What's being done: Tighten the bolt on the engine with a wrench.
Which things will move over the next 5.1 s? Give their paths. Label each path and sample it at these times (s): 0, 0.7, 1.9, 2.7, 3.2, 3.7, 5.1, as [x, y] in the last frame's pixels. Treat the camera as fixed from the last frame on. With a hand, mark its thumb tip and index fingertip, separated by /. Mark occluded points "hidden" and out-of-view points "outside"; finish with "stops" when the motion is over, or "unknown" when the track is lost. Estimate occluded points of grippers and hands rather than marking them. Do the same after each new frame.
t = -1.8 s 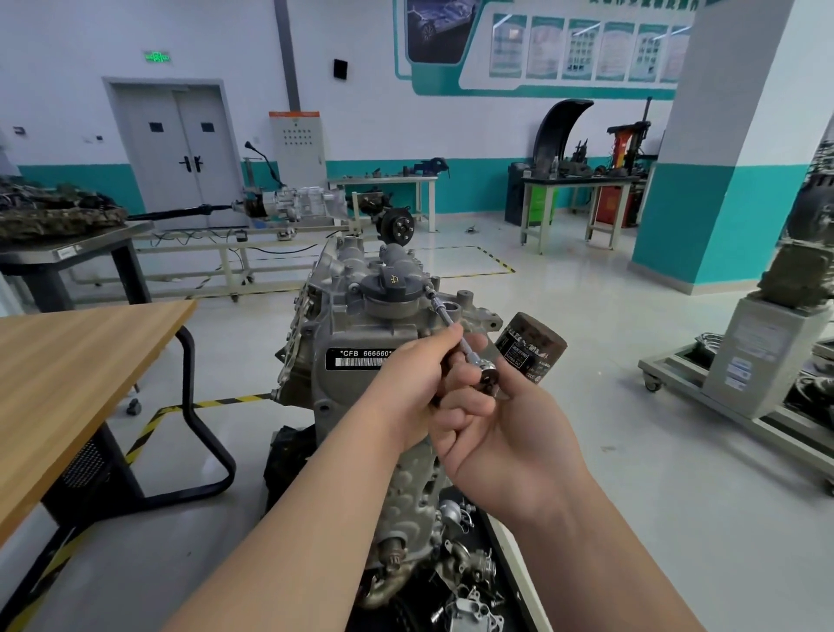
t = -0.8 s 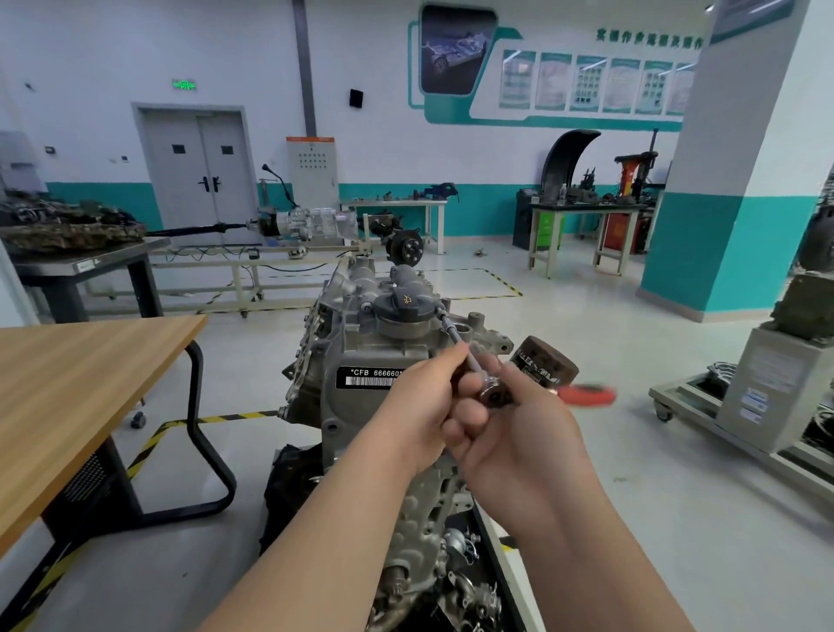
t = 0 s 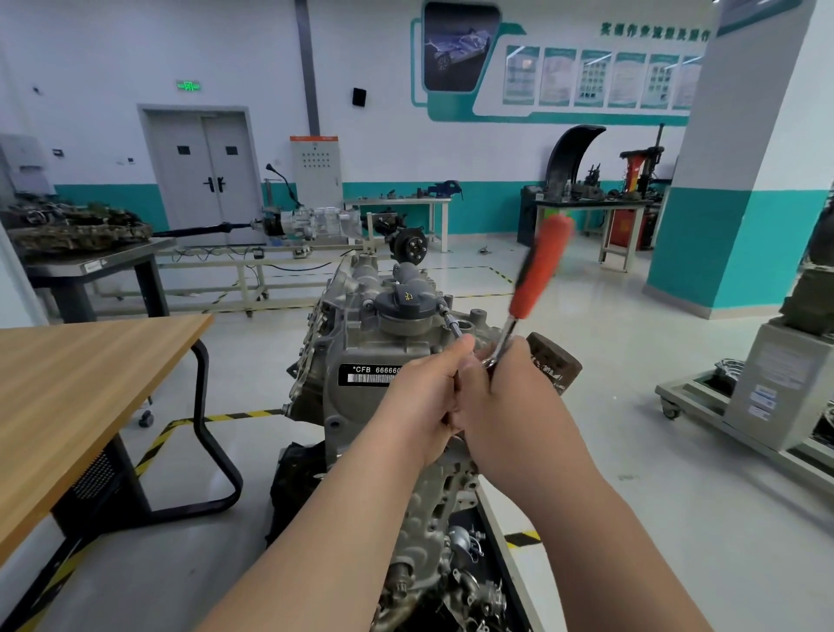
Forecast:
red-handled ratchet wrench with socket extension: [500, 347] [481, 374] [501, 390] [477, 354] [500, 381] [497, 383] [491, 347]
left hand: [473, 338]/[488, 354] [469, 346]/[490, 369] [472, 351]/[496, 369] [475, 355]/[480, 376] [467, 348]/[492, 365] [470, 343]/[488, 383] [474, 346]/[501, 362]
right hand: [475, 347]/[484, 359] [497, 375]/[483, 360] [505, 365]/[489, 362] [459, 367]/[480, 370] [503, 353]/[484, 359] [493, 356]/[466, 371] [471, 362]/[489, 366]

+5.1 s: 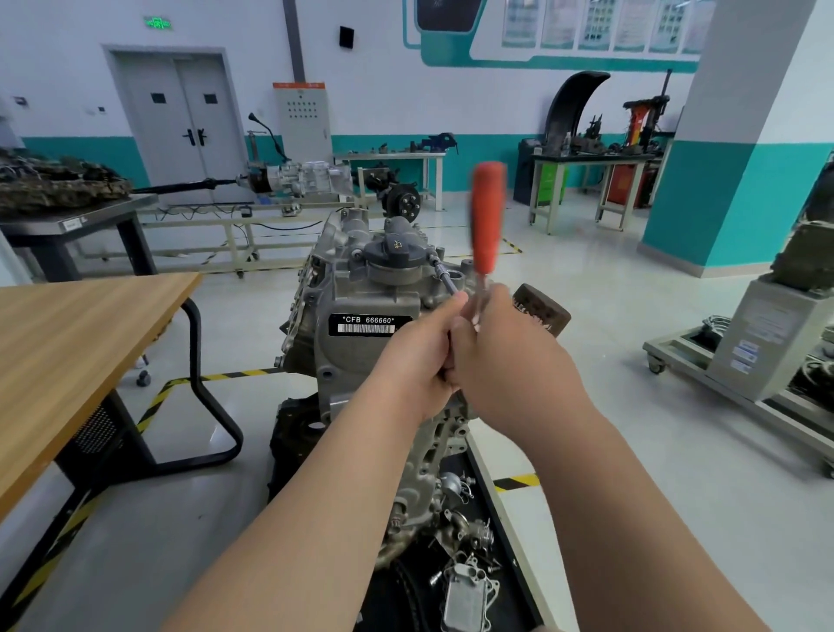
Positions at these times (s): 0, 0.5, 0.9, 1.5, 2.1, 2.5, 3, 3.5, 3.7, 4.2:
red-handled ratchet wrench with socket extension: [481, 295] [474, 329] [486, 333] [466, 295] [479, 344] [479, 343] [492, 309] [484, 343] [481, 341] [492, 312]
left hand: [464, 295]/[490, 310] [453, 291]/[456, 333] [463, 290]/[484, 317] [462, 295]/[481, 312] [459, 300]/[473, 323] [463, 301]/[470, 342] [458, 295]/[490, 313] [465, 303]/[478, 324] [465, 303]/[471, 341] [467, 299]/[492, 313]
right hand: [460, 308]/[477, 312] [471, 300]/[455, 313] [490, 302]/[477, 303] [448, 306]/[468, 312] [482, 319]/[474, 312] [478, 312]/[455, 331] [460, 306]/[453, 326] [490, 313]/[474, 310] [482, 311]/[459, 322] [459, 305]/[458, 331]

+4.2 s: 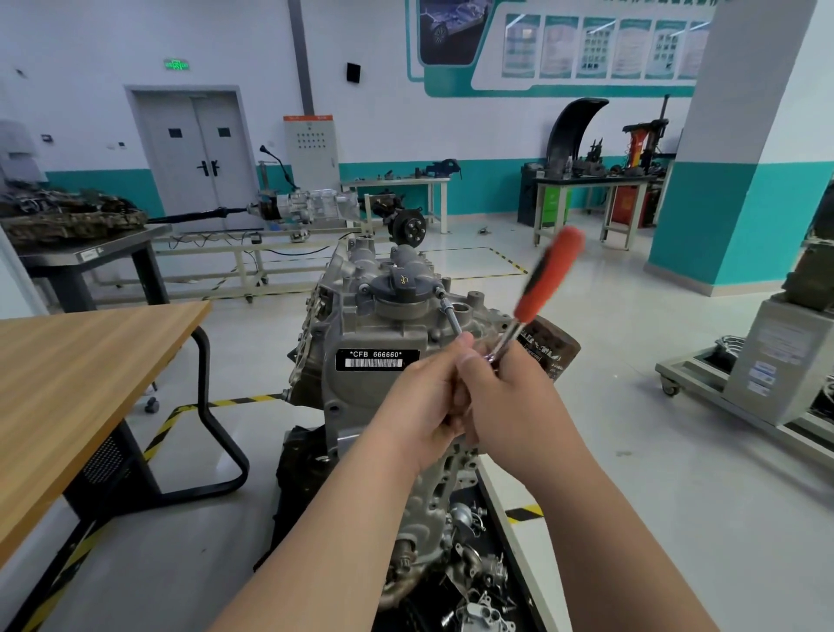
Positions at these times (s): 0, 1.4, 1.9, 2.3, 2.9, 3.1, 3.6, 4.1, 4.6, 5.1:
red-handled ratchet wrench with socket extension: [500, 348] [482, 371] [491, 381] [505, 354] [495, 380] [486, 374] [496, 374] [479, 364] [480, 371] [501, 334]
left hand: [475, 335]/[501, 348] [467, 330]/[480, 368] [474, 336]/[484, 359] [477, 333]/[500, 351] [471, 338]/[498, 356] [467, 333]/[493, 354] [480, 338]/[500, 357] [464, 326]/[477, 349] [467, 336]/[486, 358] [468, 326]/[488, 335]
right hand: [467, 341]/[467, 368] [478, 336]/[462, 364] [494, 350]/[478, 346] [473, 347]/[471, 362] [494, 354]/[462, 360] [493, 351]/[460, 362] [498, 354]/[471, 348] [482, 347]/[449, 364] [484, 354]/[447, 374] [472, 334]/[493, 352]

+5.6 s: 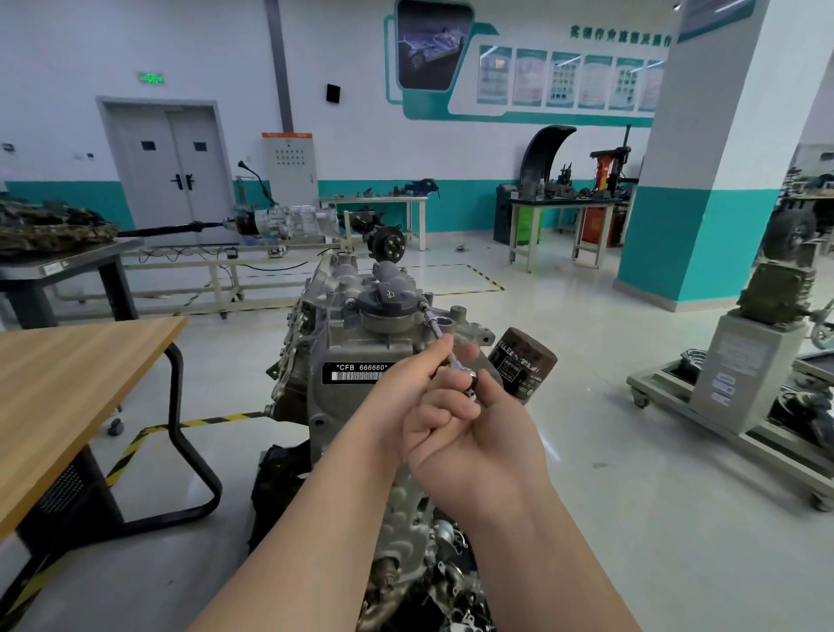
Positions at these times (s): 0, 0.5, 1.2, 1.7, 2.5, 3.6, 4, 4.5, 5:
red-handled ratchet wrench with socket extension: [467, 379] [492, 356] [475, 386] [482, 364] [469, 375] [493, 363] [468, 383] [466, 371] [480, 344]
right hand: [473, 364]/[464, 348] [463, 350]/[473, 371] [468, 359]/[455, 350] [452, 353]/[450, 383] [473, 357]/[451, 352] [467, 351]/[462, 378] [477, 365]/[449, 376] [475, 348]/[443, 408] [448, 358]/[467, 387]

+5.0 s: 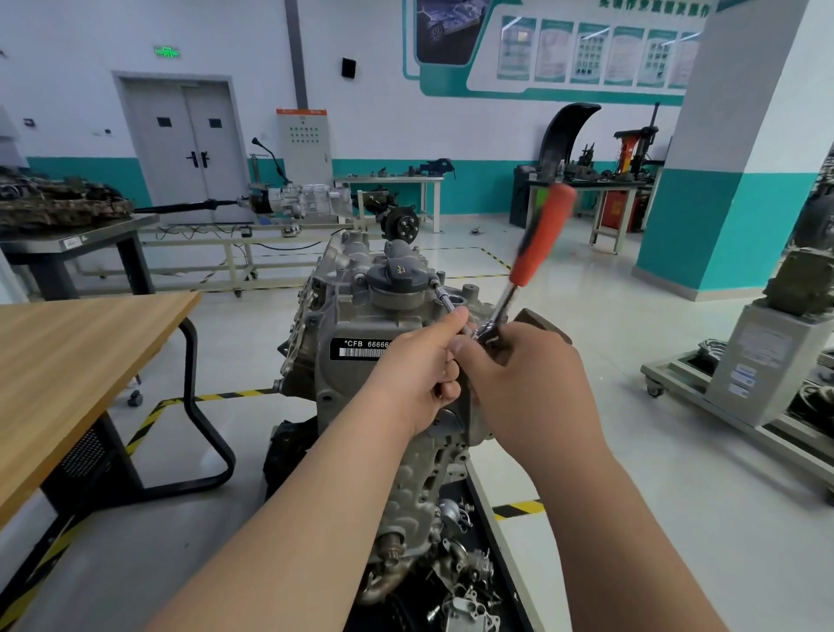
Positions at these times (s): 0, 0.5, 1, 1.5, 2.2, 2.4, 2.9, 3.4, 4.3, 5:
red-handled ratchet wrench with socket extension: [493, 323] [475, 348] [473, 347] [484, 326] [473, 357] [474, 361] [489, 337] [464, 362] [483, 341] [476, 361]
left hand: [469, 308]/[467, 336] [465, 313]/[472, 337] [469, 314]/[468, 352] [472, 314]/[478, 334] [456, 316]/[479, 337] [459, 320]/[478, 349] [462, 315]/[470, 338] [453, 320]/[477, 344] [462, 322]/[481, 339] [459, 326]/[479, 346]
right hand: [458, 336]/[477, 367] [483, 339]/[455, 358] [482, 322]/[441, 387] [459, 328]/[476, 362] [480, 338]/[454, 354] [481, 336]/[437, 365] [460, 330]/[470, 383] [469, 348]/[444, 362] [458, 342]/[476, 376] [480, 346]/[455, 363]

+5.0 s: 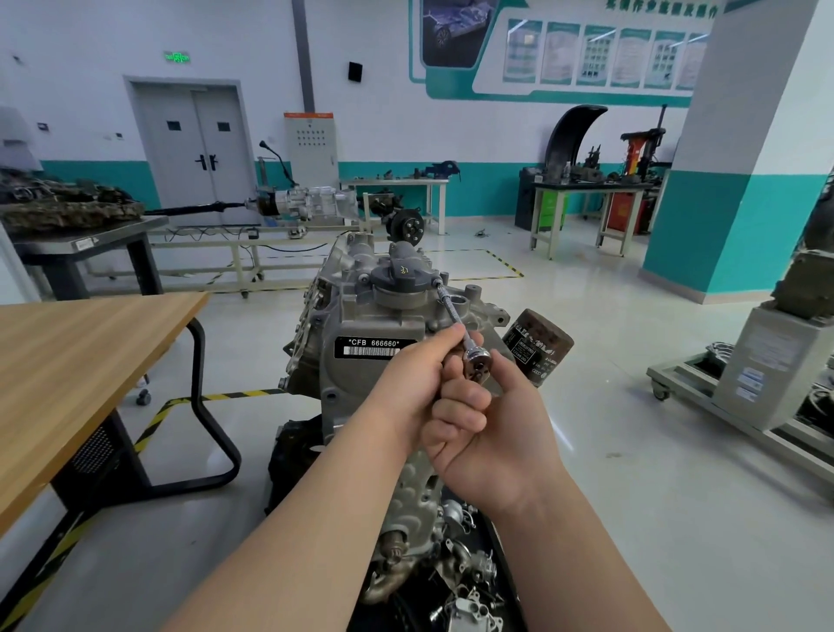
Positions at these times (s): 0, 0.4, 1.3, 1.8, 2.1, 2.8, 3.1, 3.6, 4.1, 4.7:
red-handled ratchet wrench with socket extension: [477, 360] [475, 354] [491, 354] [483, 333] [471, 342] [501, 351] [484, 342] [489, 354] [481, 350] [483, 347]
left hand: [461, 326]/[480, 345] [465, 325]/[471, 355] [473, 321]/[495, 341] [478, 316]/[477, 328] [468, 308]/[475, 339] [470, 319]/[480, 344] [473, 320]/[482, 338] [471, 326]/[492, 344] [476, 325]/[478, 345] [473, 324]/[478, 354]
right hand: [481, 345]/[456, 361] [480, 333]/[459, 395] [496, 334]/[467, 351] [454, 330]/[479, 364] [485, 315]/[452, 363] [470, 333]/[452, 394] [455, 344]/[482, 378] [500, 336]/[462, 363] [490, 332]/[464, 399] [498, 327]/[462, 383]

